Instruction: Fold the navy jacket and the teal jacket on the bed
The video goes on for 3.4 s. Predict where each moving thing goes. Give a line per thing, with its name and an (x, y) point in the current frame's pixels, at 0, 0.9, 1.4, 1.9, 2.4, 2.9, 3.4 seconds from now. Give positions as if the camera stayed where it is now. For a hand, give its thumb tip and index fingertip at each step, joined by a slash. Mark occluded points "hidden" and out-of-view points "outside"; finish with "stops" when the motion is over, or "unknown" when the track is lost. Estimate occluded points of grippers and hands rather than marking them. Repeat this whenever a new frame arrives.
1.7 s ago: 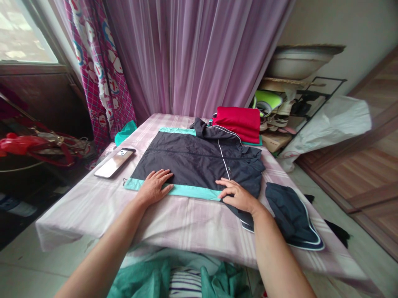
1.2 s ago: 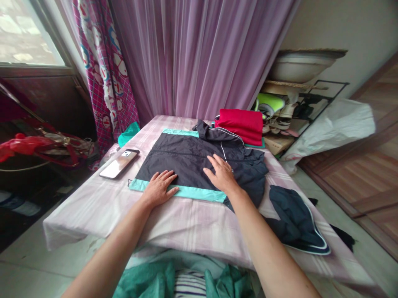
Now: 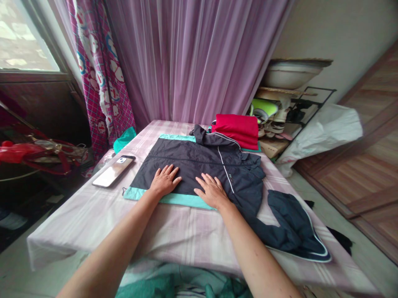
left hand: (180, 178)/(178, 169) (162, 177)/(158, 170) stops
right hand: (195, 189)/(196, 178) (210, 177)/(209, 167) (233, 178)/(236, 173) (243, 176)/(247, 172) (254, 178)/(253, 175) (263, 186)/(266, 188) (263, 176)/(266, 175)

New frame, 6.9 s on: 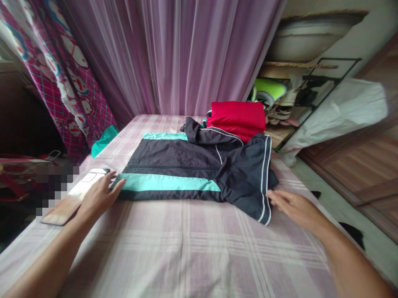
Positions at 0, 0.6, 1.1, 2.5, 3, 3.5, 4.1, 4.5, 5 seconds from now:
left hand: (124, 179)/(118, 172) (120, 181)/(113, 172) (125, 181)/(120, 168) (207, 156)/(200, 152) (216, 142)/(213, 134) (180, 149)/(178, 148) (198, 145)/(199, 144) (189, 140)/(189, 128) (191, 189)/(189, 184)

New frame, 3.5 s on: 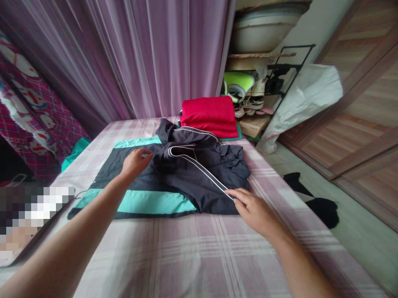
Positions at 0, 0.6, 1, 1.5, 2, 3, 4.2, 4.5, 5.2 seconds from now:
left hand: (152, 156)/(151, 154) (168, 149)/(171, 147) (159, 145)/(159, 132) (163, 197)/(164, 190) (112, 200)/(108, 194) (124, 211)/(126, 194) (180, 214)/(183, 197) (175, 162)/(180, 160) (143, 140)/(146, 145)
right hand: (236, 199)/(222, 193) (236, 197)/(226, 188) (240, 186)/(235, 180) (241, 189)/(238, 187) (233, 190)/(234, 186) (228, 175)/(231, 169) (199, 185)/(195, 176) (200, 184)/(196, 176) (215, 177)/(210, 166)

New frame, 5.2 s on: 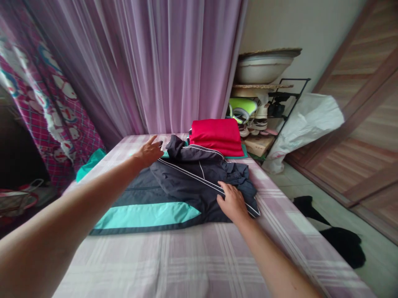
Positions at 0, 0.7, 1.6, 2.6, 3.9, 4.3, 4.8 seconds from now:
navy jacket with teal side panels: (180, 185) (178, 187) (171, 190) (181, 188) (177, 193) (177, 191) (179, 189)
left hand: (156, 154)/(158, 159) (92, 222)/(105, 214) (109, 230)/(120, 214) (118, 229)/(121, 212) (106, 217)/(112, 211) (153, 208)/(152, 193) (151, 208)/(151, 195)
right hand: (221, 194)/(217, 183) (237, 203)/(229, 199) (176, 193)/(174, 181) (223, 217)/(219, 200) (213, 209)/(206, 200) (169, 214)/(169, 200) (214, 208)/(212, 197)

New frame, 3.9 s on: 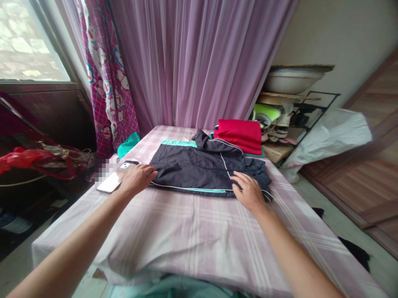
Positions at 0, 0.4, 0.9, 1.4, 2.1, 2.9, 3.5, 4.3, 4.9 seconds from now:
left hand: (158, 173)/(158, 172) (185, 177)/(183, 169) (183, 178)/(181, 170) (214, 182)/(212, 175) (171, 176)/(169, 169) (177, 170)/(178, 167) (185, 172)/(186, 165) stops
right hand: (234, 184)/(228, 178) (197, 183)/(197, 175) (232, 186)/(231, 180) (237, 186)/(235, 181) (238, 187)/(236, 181) (181, 178)/(180, 174) (195, 180)/(192, 174) (196, 180)/(192, 174) (199, 180)/(195, 173)

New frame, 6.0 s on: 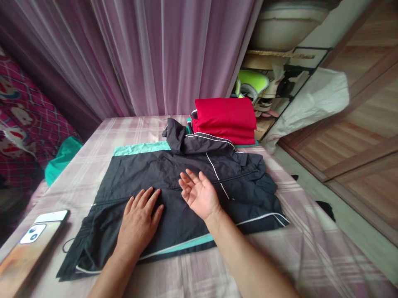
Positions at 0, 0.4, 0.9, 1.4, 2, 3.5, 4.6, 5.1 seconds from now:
navy jacket with teal side panels: (183, 192) (183, 192) (185, 191) (188, 190) (190, 190) (192, 190) (188, 190) (188, 190)
left hand: (160, 205)/(160, 190) (160, 205)/(160, 190) (160, 204)/(160, 190) (204, 207)/(202, 192) (152, 205)/(150, 188) (151, 173)/(146, 163) (169, 188)/(169, 176) (170, 189)/(169, 176)
right hand: (199, 169)/(187, 171) (231, 166)/(223, 164) (219, 176)/(223, 186) (218, 177)/(222, 187) (218, 178)/(224, 187) (218, 178)/(223, 188) (218, 178)/(214, 173) (203, 182)/(197, 176)

